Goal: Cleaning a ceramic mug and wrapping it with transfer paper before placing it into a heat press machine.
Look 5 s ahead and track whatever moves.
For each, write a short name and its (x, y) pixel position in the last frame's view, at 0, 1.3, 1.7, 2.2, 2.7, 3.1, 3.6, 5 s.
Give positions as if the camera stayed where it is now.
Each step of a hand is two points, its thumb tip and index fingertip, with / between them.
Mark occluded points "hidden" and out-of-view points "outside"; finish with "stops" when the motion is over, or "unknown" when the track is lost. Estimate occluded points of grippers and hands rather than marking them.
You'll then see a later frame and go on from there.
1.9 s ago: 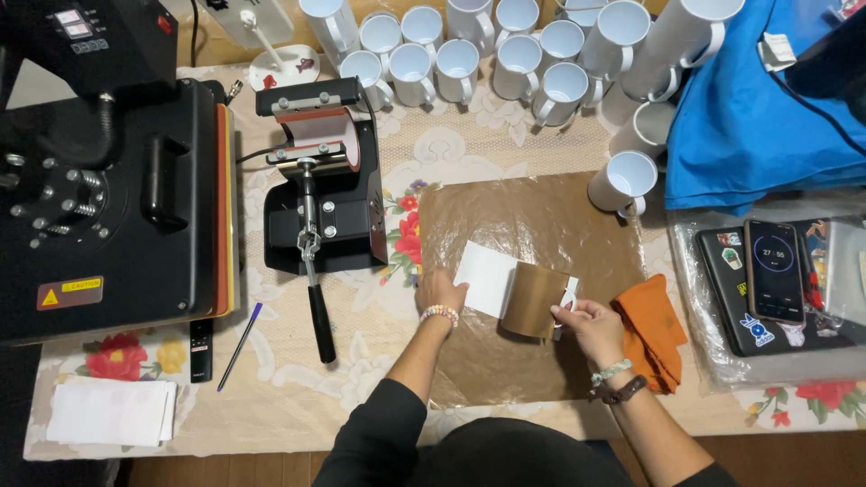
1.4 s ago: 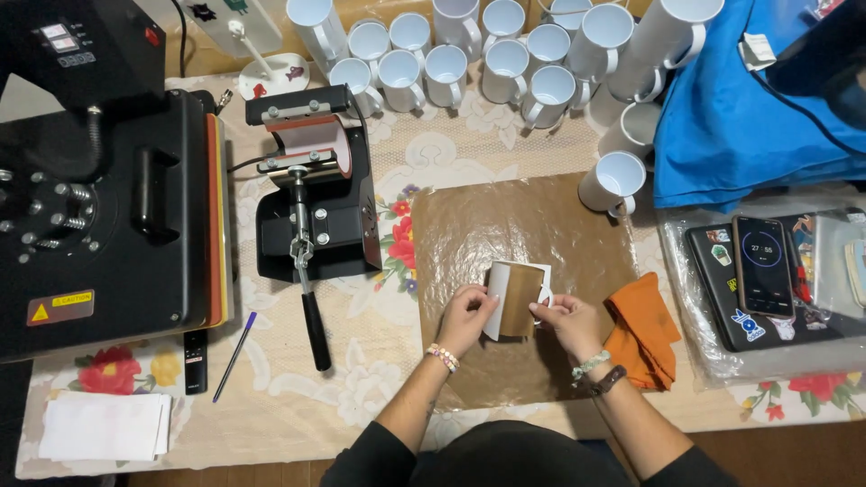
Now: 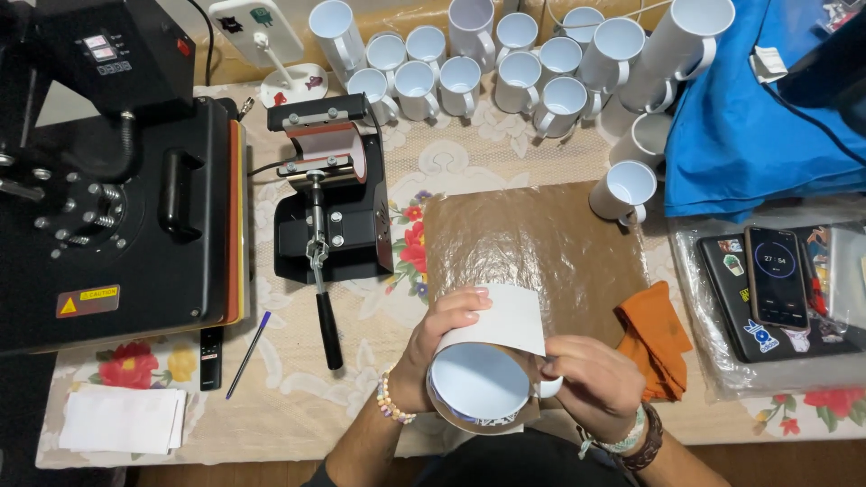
white mug wrapped in brown sheet: (484, 375) (476, 313) (483, 306) (505, 319) (476, 292) (405, 155) (396, 149) (336, 147)
white paper sheet: (501, 318) (448, 320) (485, 334) (515, 352) (487, 313) (404, 167) (397, 161) (314, 149)
black mug press lever: (329, 331) (329, 331) (329, 331) (329, 331) (329, 331) (327, 322) (357, 310) (365, 312)
left hand: (493, 365)/(473, 319) (452, 319)/(477, 291) (497, 341)/(477, 267) (520, 363)/(483, 266) (483, 345)/(425, 292) (348, 345)/(311, 329) (369, 329)/(358, 324) (377, 331)/(362, 325)
right hand: (534, 375)/(546, 371) (524, 357)/(523, 325) (513, 338)/(526, 318) (540, 340)/(546, 320) (506, 300)/(509, 272) (423, 157)/(434, 147) (406, 151)/(419, 142) (349, 138)/(358, 138)

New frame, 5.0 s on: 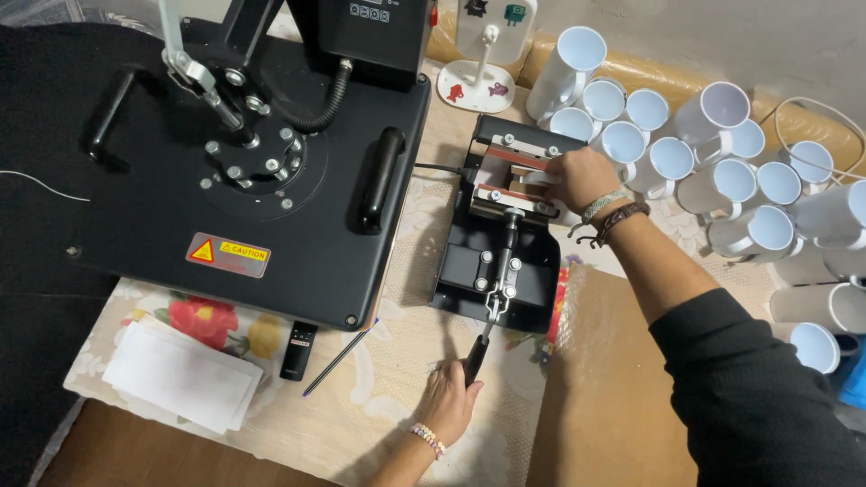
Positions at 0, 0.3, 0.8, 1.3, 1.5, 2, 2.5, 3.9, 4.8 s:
white mug wrapped in brown sheet: (525, 183) (510, 175) (507, 171) (520, 177) stops
black mug press lever: (475, 360) (475, 366) (482, 397) (530, 271) (539, 214) (524, 224) (525, 213) stops
left hand: (483, 386)/(465, 371) (479, 394)/(464, 359) (493, 450)/(481, 397) (554, 285)/(514, 269) (565, 218)/(517, 232) (558, 169)/(523, 184) (403, 80)/(383, 23) unknown
right hand: (544, 179)/(554, 184) (538, 171)/(534, 179) (527, 172)/(521, 167) (595, 248)/(600, 218) (589, 328)/(601, 282) (591, 367)/(598, 301) (598, 353)/(598, 298) (656, 427)/(671, 386) outside

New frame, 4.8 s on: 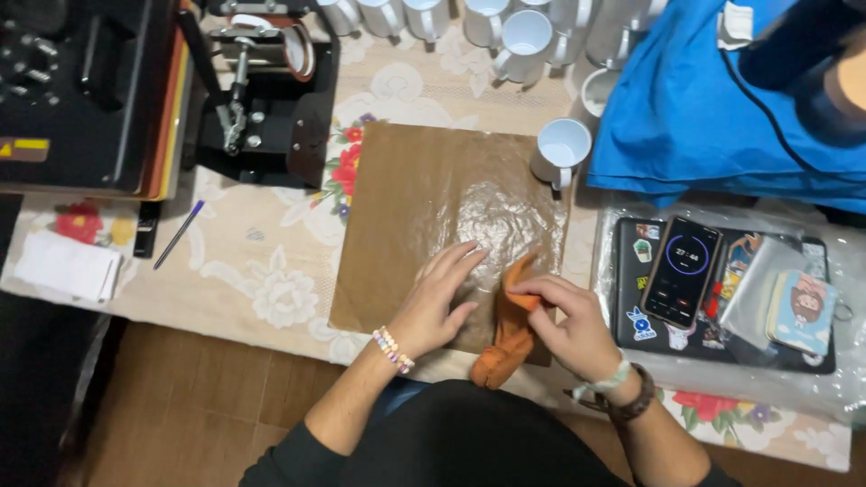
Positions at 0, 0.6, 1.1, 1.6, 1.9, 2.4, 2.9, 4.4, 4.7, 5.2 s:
orange cloth: (511, 325) (479, 303) (418, 266) (420, 261) (424, 263) (447, 281) (455, 274) (404, 304) stops
white mug with white paper wrap: (425, 15) (425, 15) (425, 15) (425, 15) (425, 15) (425, 15) (425, 15) (371, 182) (343, 224) (301, 267)
left hand: (473, 308)/(484, 254) (404, 321)/(395, 312) (386, 241)/(368, 207) (416, 282)/(416, 242) (417, 284)/(414, 241) (431, 294)/(440, 282) (473, 123)/(476, 116) (341, 185)/(343, 194) (326, 235)/(310, 237) (294, 282)/(280, 285)
right hand: (532, 305)/(511, 292) (553, 269)/(566, 262) (489, 252)/(502, 235) (461, 238)/(472, 210) (433, 238)/(442, 228) (473, 236)/(485, 231) (435, 267)/(452, 239) (454, 221)/(449, 216) (367, 253)/(390, 192) (315, 300)/(326, 220)

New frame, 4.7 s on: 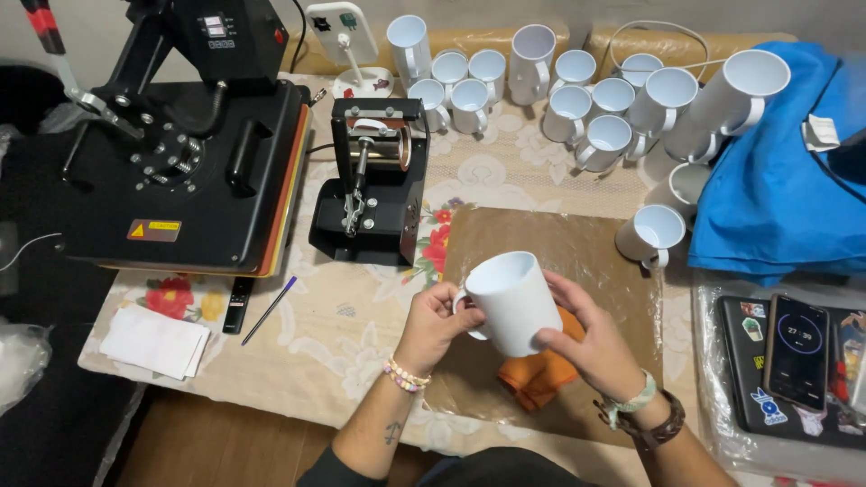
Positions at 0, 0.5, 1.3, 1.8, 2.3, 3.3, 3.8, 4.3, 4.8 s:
orange cloth: (541, 368) (541, 368) (541, 368) (541, 368) (541, 368) (541, 368) (554, 348) (510, 316) (506, 325)
white mug with white paper wrap: (514, 303) (509, 346) (504, 343) (514, 368) (514, 370) (473, 317) (444, 316) (436, 315) (428, 315)
left hand: (483, 313)/(462, 315) (476, 361)/(462, 364) (491, 377)/(479, 366) (492, 428)/(477, 314) (491, 420)/(479, 333) (447, 330)/(470, 289) (414, 317)/(442, 291) (399, 309)/(430, 289) (392, 306)/(424, 288)
right hand: (542, 332)/(542, 272) (497, 379)/(529, 301) (512, 380)/(543, 323) (532, 416)/(545, 314) (534, 423)/(547, 315) (536, 375)/(533, 292) (570, 332)/(612, 332) (506, 332)/(510, 312) (502, 333)/(505, 301)

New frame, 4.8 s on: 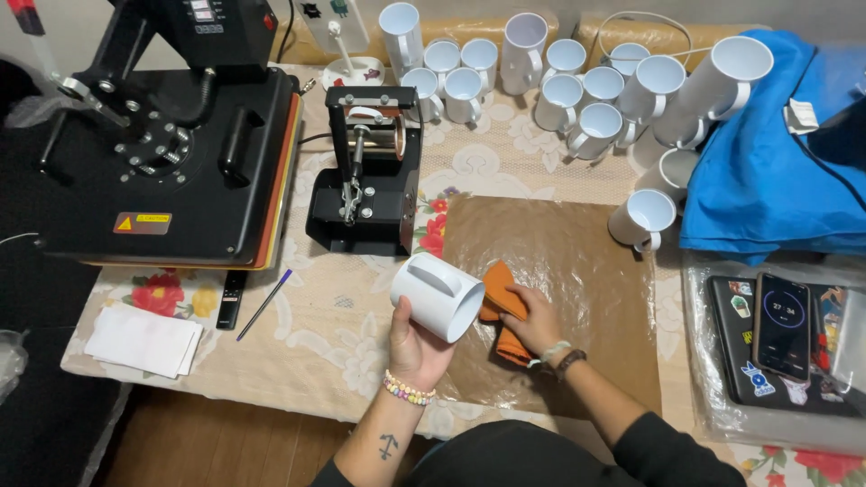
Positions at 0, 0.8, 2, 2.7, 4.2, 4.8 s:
orange cloth: (506, 311) (510, 370) (506, 359) (520, 343) (491, 345) (518, 351)
white mug with white paper wrap: (437, 296) (462, 306) (474, 300) (487, 297) (473, 283) (488, 296)
left hand: (402, 287)/(430, 271) (446, 306)/(454, 282) (458, 293)/(479, 280) (476, 303)/(476, 269) (472, 285)/(466, 262) (480, 302)/(481, 268)
right hand: (504, 318)/(505, 287) (490, 346)/(483, 342) (504, 328)/(491, 322) (481, 322)/(486, 304) (467, 303)/(466, 282) (485, 311)/(476, 300)

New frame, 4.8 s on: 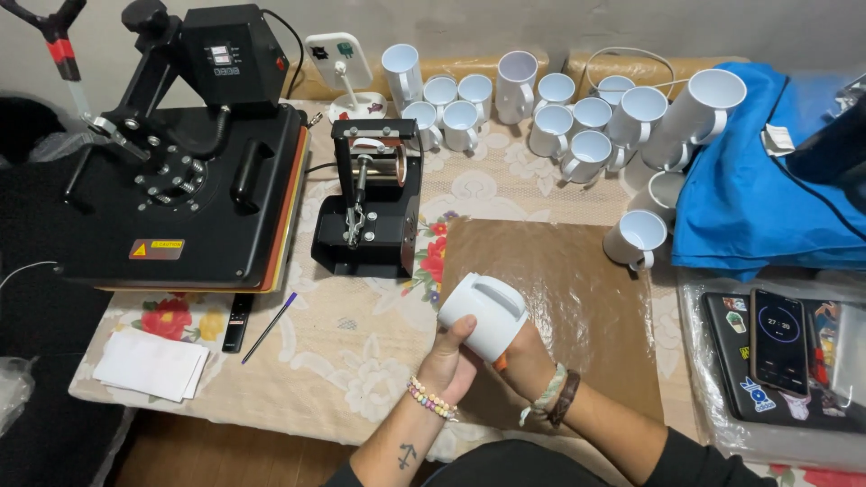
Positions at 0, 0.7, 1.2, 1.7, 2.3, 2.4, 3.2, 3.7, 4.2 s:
orange cloth: (502, 361) (551, 360) (536, 330) (508, 375) (482, 394) (486, 389) (502, 344) (590, 337) (608, 328)
white mug with white paper wrap: (483, 315) (508, 324) (477, 352) (463, 346) (466, 333) (463, 330) (471, 306) (435, 282) (452, 290)
left hand: (475, 321)/(477, 288) (439, 342)/(465, 288) (456, 301)/(481, 341) (442, 374)/(451, 297) (436, 342)/(473, 300) (430, 350)/(477, 294) (443, 295)/(465, 279) (396, 270)/(448, 265) (418, 272)/(464, 273)
right hand: (481, 330)/(472, 319) (505, 359)/(507, 309) (500, 374)/(511, 372) (464, 364)/(466, 359) (470, 362)/(465, 355) (465, 365)/(462, 340) (461, 322)/(462, 293) (604, 346)/(588, 324) (617, 331)/(607, 318)

